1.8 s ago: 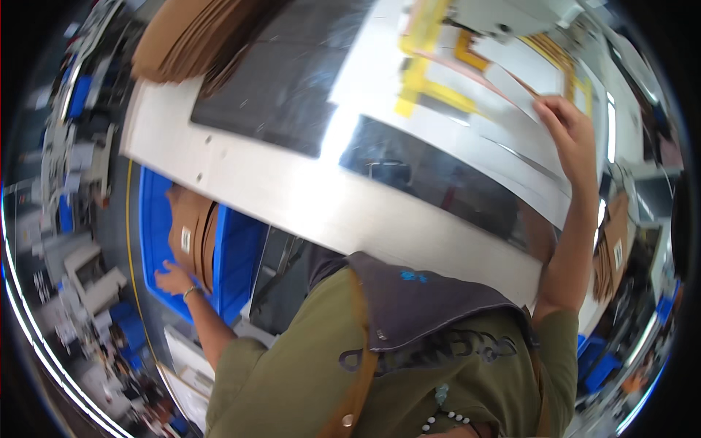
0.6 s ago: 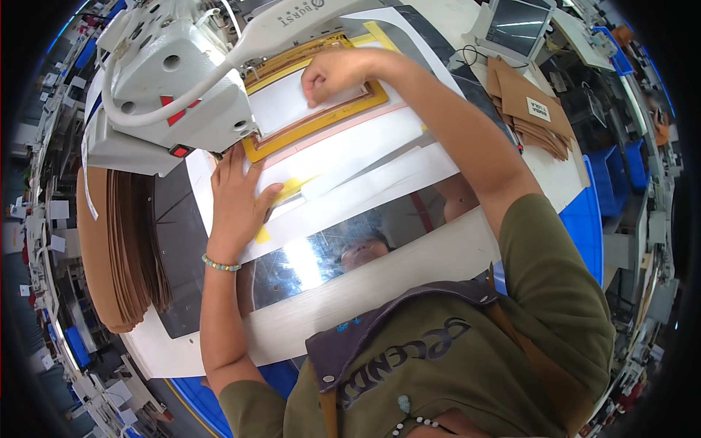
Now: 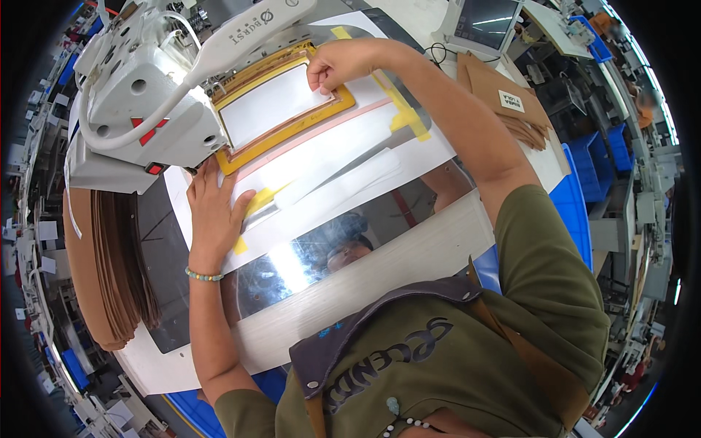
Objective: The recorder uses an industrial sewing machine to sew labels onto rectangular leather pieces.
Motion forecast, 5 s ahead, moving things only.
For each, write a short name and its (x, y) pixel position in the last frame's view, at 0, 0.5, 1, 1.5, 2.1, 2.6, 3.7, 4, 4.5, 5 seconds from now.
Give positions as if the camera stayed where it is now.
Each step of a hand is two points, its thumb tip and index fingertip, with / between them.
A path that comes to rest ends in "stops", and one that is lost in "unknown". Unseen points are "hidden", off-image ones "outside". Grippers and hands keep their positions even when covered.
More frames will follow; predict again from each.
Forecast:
large brown leather panel: (84, 268) (84, 268) (84, 268) (84, 268) (85, 271) (67, 263) (157, 237) (162, 235) (196, 189) (275, 103)
thin white backing strip: (276, 112) (275, 113) (276, 110) (287, 91) (275, 110) (275, 110) (275, 110) (275, 110) (275, 110) hidden
left hand: (251, 191)/(232, 165) (247, 188)/(231, 163) (247, 188)/(231, 163) (261, 186)/(238, 164) (94, 245)/(87, 243) (64, 249)/(63, 242) (174, 324)/(168, 313) (173, 326)/(164, 309) (162, 273)/(157, 256) (212, 199)/(215, 180)
right hand: (320, 95)/(319, 94) (331, 95)/(318, 93) (324, 85)/(322, 87) (248, 135)/(234, 137) (334, 67)/(322, 72) (330, 77)/(319, 80) (244, 200)/(241, 198) (246, 193)/(244, 191) (290, 158)/(289, 156) (388, 100)/(385, 97)

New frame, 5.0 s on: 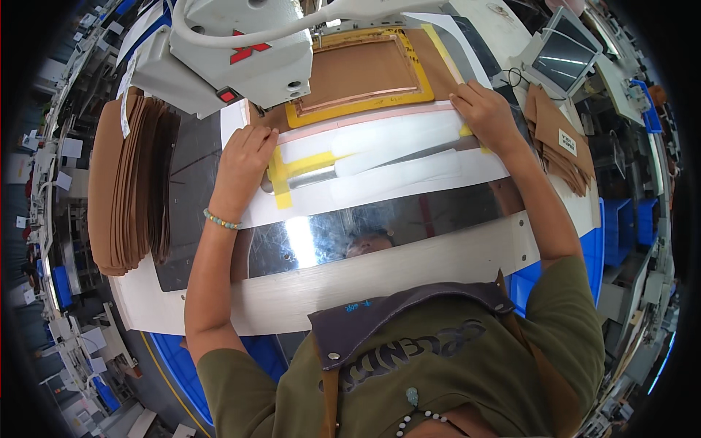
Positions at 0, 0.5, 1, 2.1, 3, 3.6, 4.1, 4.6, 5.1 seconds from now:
large brown leather panel: (356, 74) (372, 78) (377, 75) (390, 80) (422, 69) stops
small labeled leather piece: (563, 135) (563, 135) (563, 135) (557, 132) (355, 72) (358, 79) (353, 76) (351, 78) (344, 78)
left hand: (266, 149)/(275, 131) (265, 162)/(267, 131) (266, 165)/(267, 132) (258, 163)/(261, 138) (251, 120)/(249, 112) (278, 102)/(288, 86) (285, 93)/(298, 73) (260, 103)/(267, 85) (263, 99)/(267, 90)
right hand: (462, 106)/(460, 102) (473, 116)/(467, 92) (456, 127)/(451, 101) (563, 132)/(566, 132) (364, 50)/(354, 48) (337, 106)/(312, 105) (332, 107)/(302, 116) (334, 102)/(305, 109) (329, 106)/(304, 111)

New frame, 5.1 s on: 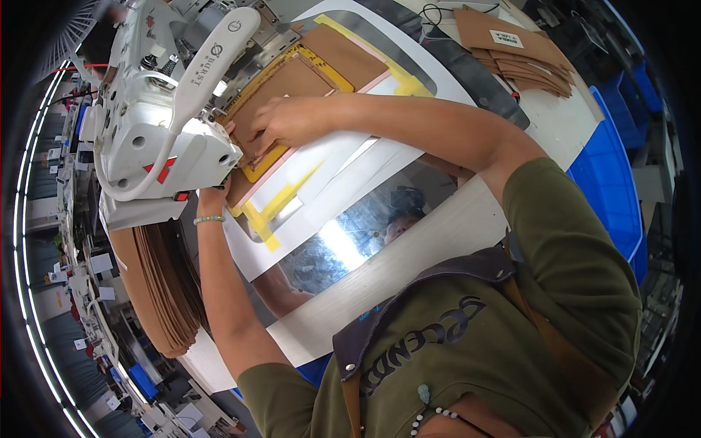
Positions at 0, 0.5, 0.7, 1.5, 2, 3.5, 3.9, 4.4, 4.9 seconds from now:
large brown leather panel: (298, 85) (298, 85) (298, 85) (317, 137) (310, 141) (252, 190) (241, 206) (238, 212) (234, 216)
small labeled leather piece: (279, 109) (298, 122) (298, 133) (314, 148) (309, 149) (254, 202) (241, 216) (231, 229) (233, 224)
left hand: (228, 161)/(227, 151) (218, 172)/(217, 165) (213, 183)/(218, 178) (267, 204)/(264, 183) unknown
right hand: (279, 142)/(261, 158) (275, 139)/(257, 141) (274, 147)/(255, 152) (353, 110)/(335, 100) (350, 119)/(336, 100) (303, 155)/(285, 143) (290, 167)/(271, 156) (310, 152)/(297, 139) (288, 190)/(274, 177)

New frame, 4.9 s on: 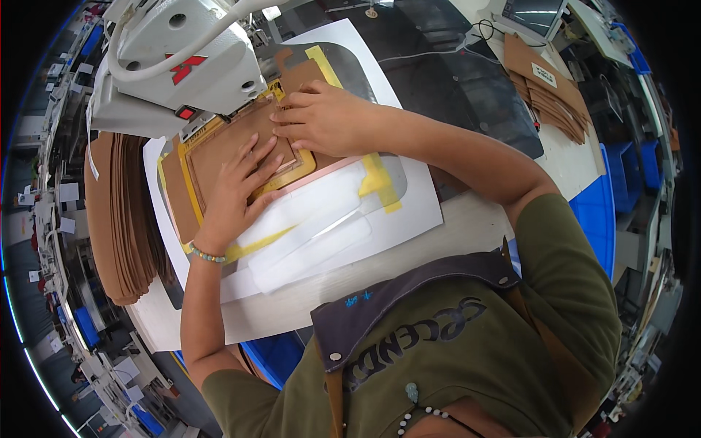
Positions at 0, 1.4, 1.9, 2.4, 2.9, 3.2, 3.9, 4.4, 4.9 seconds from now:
large brown leather panel: (243, 148) (276, 78) (286, 68) (241, 110) (286, 81) (318, 69) (221, 141) (207, 345) (254, 371)
small labeled leather piece: (239, 157) (225, 120) (236, 107) (227, 120) (265, 94) (310, 70) (188, 174) (221, 350) (263, 376)
thin white backing strip: hidden hidden hidden hidden (314, 163) (355, 132) (353, 126) (364, 124) (367, 121)
left hand: (279, 195)/(280, 159) (261, 141)/(264, 115) (216, 131)/(216, 125) (175, 134)/(162, 129) (205, 112)/(184, 113) (223, 103)/(209, 91) (181, 149)/(165, 147) (210, 389)/(199, 390) (263, 401)/(257, 407)
right hand: (293, 147)/(281, 131) (324, 88)/(318, 75) (326, 86)/(321, 78) (311, 191)/(279, 159) (340, 210)/(314, 176) (346, 147)/(337, 132) (355, 132)/(351, 116) (370, 121)/(367, 114) (375, 115)/(366, 108)

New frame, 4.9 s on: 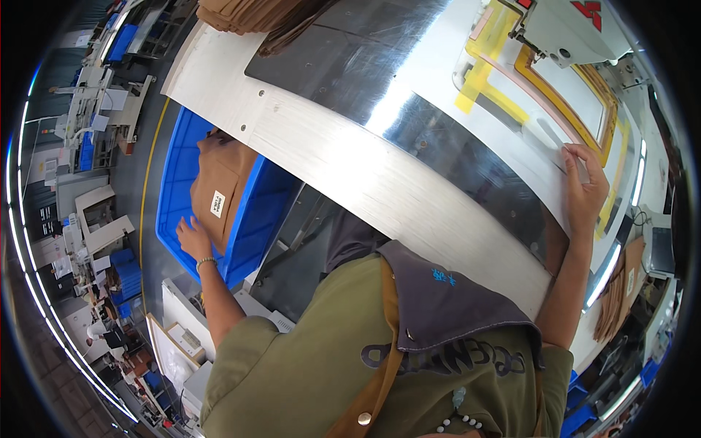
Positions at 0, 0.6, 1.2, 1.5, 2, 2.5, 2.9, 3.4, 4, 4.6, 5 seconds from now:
large brown leather panel: (222, 188) hidden hidden hidden hidden hidden hidden (209, 131) stops
large brown leather panel: (225, 11) (225, 11) (225, 11) (225, 11) (225, 11) (225, 11) (225, 11) (225, 11) outside outside outside
thin white backing strip: (556, 148) (577, 86) (558, 68) (567, 83) (562, 81) (557, 82) (582, 78) (571, 82) stops
left hand: (192, 220)/(183, 219) (323, 17)/(333, 4) (496, 97)/(505, 59) (497, 85)/(505, 53) (496, 84)/(503, 53) (495, 81)/(506, 52) (497, 80)/(507, 50) outside outside outside outside
right hand: (567, 153)/(566, 143) (596, 98)/(594, 99) (539, 71)/(542, 79) (578, 92)/(577, 91) (588, 123)/(588, 117) (594, 120)/(590, 117) (541, 60)/(526, 58) (594, 129)/(588, 106) (608, 139)/(604, 125) (612, 139)/(607, 127) (613, 143)/(609, 130)

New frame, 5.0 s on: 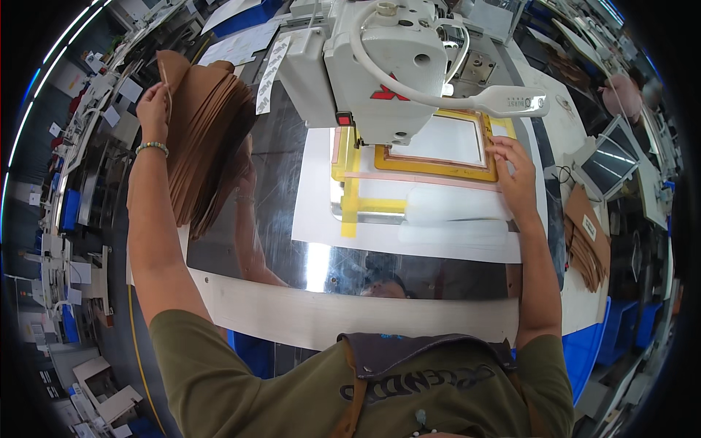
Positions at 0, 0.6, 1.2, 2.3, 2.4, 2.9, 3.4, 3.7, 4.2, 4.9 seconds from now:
large brown leather panel: (166, 104) (277, 182) (286, 179) (440, 142) (444, 141) (438, 139) (444, 141) (438, 138) stops
small labeled leather piece: (587, 224) (587, 224) (587, 224) (587, 224) (587, 224) (587, 224) (587, 224) (587, 224) (587, 224) (598, 191)
left hand: (175, 82)/(176, 79) (303, 217)/(323, 199) (213, 249)/(219, 237) (342, 185)/(359, 162) (344, 185)/(357, 158) (337, 181)/(345, 161) (344, 181)/(348, 164) (341, 179)/(345, 162) (327, 173)/(333, 159) (302, 160)/(309, 143)
right hand: (502, 159)/(493, 151) (392, 223)/(377, 211) (365, 200)/(363, 201) (520, 203)/(520, 187) (512, 206)/(514, 186) (510, 208)/(511, 185) (517, 208)/(515, 185) (514, 207)/(513, 185) (518, 200)/(521, 180) (598, 193)/(597, 193)

